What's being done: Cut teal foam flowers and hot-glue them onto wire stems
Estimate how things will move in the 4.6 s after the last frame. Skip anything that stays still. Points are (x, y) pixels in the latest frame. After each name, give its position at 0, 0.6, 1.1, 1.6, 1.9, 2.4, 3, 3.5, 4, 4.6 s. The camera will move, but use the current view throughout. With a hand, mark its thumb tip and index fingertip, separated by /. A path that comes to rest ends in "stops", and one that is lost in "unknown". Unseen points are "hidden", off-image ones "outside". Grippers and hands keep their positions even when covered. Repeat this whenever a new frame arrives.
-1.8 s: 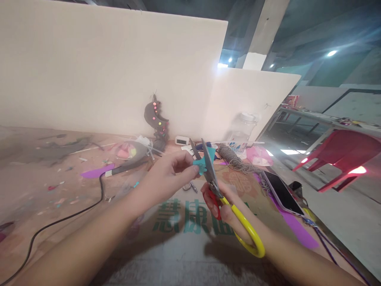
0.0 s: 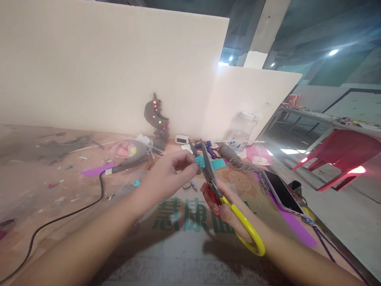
teal foam sheet: (213, 164) (212, 169) (211, 170) (212, 160) (212, 157) (211, 158) (211, 163) (210, 169) (211, 169) (213, 174)
left hand: (198, 166)/(194, 173) (195, 162)/(192, 172) (194, 162)/(191, 171) (200, 167)/(197, 177) (204, 167)/(198, 181) (200, 166)/(195, 178) (195, 163)/(193, 173) (194, 159)/(188, 171) (197, 159)/(193, 167) (198, 164)/(192, 173)
right hand: (223, 209)/(204, 196) (219, 206)/(204, 196) (217, 205)/(204, 196) (223, 205)/(204, 195) (224, 203)/(205, 195) (221, 202)/(205, 196) (221, 201)/(205, 196) (218, 202)/(204, 196) (219, 203)/(204, 196) (223, 208)/(204, 196)

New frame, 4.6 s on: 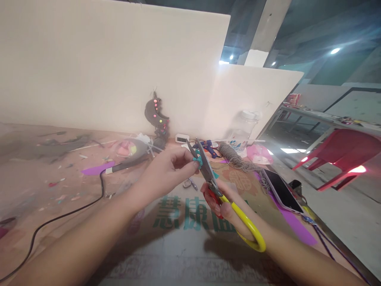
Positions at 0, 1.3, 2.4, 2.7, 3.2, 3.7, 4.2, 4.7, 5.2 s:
teal foam sheet: (213, 173) (197, 160) (195, 161) (214, 160) (213, 163) (212, 162) (211, 165) (209, 169) (193, 162)
left hand: (198, 163)/(192, 172) (197, 160)/(190, 171) (194, 158)/(188, 170) (200, 166)/(196, 178) (198, 166)/(194, 179) (197, 165)/(193, 178) (194, 163)/(192, 173) (191, 161)/(188, 171) (188, 160)/(185, 168)
right hand: (224, 206)/(204, 195) (221, 204)/(204, 196) (219, 204)/(204, 197) (223, 203)/(204, 195) (219, 205)/(205, 195) (218, 202)/(205, 195) (217, 201)/(205, 195) stops

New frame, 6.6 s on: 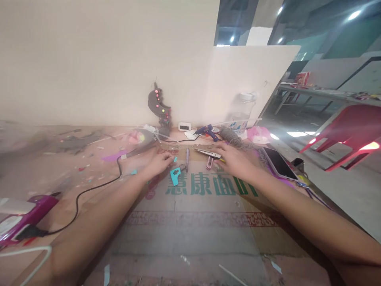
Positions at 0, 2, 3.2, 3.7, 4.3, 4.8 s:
teal foam sheet: (175, 176) (175, 176) (267, 249) (271, 249) stops
teal foam flower: (175, 160) (165, 176) stops
left hand: (175, 157)/(173, 164) (165, 179)/(163, 177) (139, 164)/(142, 162) (142, 164)/(144, 162) (154, 166)/(155, 164) (160, 169)/(159, 172)
right hand: (215, 160)/(209, 152) outside (225, 228)/(231, 236) (193, 179)/(200, 184) (251, 138)/(247, 137) (248, 151)/(249, 147)

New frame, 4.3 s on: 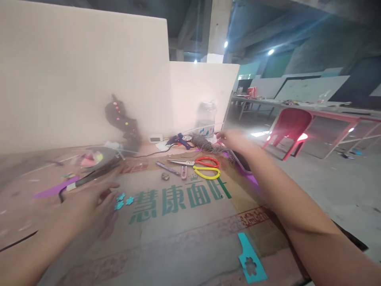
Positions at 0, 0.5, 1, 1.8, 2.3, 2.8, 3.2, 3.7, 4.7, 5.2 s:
thin twine stem: hidden hidden hidden (210, 126) (201, 112) (182, 177) (156, 223) (149, 225) (152, 205) hidden
left hand: (114, 190)/(117, 187) (121, 192)/(122, 197) unknown
right hand: (218, 142)/(215, 141) (219, 154)/(219, 150) (213, 147)/(213, 144) (220, 120)/(220, 126) (260, 90)/(259, 113) (184, 163)/(188, 170) (181, 163)/(183, 170) (198, 152)/(204, 159) (156, 208)/(152, 204) (180, 192)/(182, 196)

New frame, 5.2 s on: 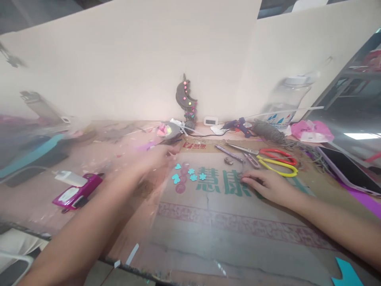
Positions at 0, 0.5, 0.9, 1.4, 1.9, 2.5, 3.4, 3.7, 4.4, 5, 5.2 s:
thin twine stem: hidden hidden hidden hidden hidden hidden (233, 162) (235, 166) (235, 169) stops
left hand: (176, 159)/(178, 156) (179, 167)/(179, 168) unknown
right hand: (242, 179)/(241, 184) (241, 181)/(238, 184) (235, 167)/(232, 169) (243, 164)/(242, 171) (235, 156)/(225, 153) (236, 155)/(233, 161) (241, 162)/(235, 165) (242, 167)/(237, 169) (239, 168)/(235, 171) (234, 175)/(229, 158) (236, 169)/(235, 172)

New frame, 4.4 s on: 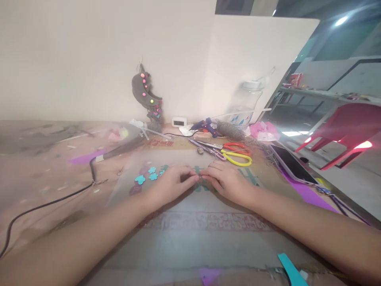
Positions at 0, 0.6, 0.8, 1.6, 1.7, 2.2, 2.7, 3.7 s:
thin twine stem: (200, 176) (202, 178) (200, 178) (199, 177) (201, 180) (203, 188) (203, 188) hidden
clear plastic water bottle: (245, 105) (245, 105) (245, 105) (245, 105) (245, 105) (245, 105) (248, 108) (235, 165)
left hand: (199, 177)/(196, 187) (198, 179)/(197, 185) (197, 177)/(195, 186) (190, 168)/(196, 170) (191, 172)/(196, 176) (189, 170)/(195, 172) (186, 168)/(191, 164) (222, 176)/(206, 130)
right hand: (204, 176)/(201, 179) (200, 184)/(194, 164) (202, 176)/(202, 180) (201, 176)/(200, 173) (202, 176)/(201, 172) (250, 84)/(265, 69) (240, 91)/(248, 86) (243, 79)/(237, 72)

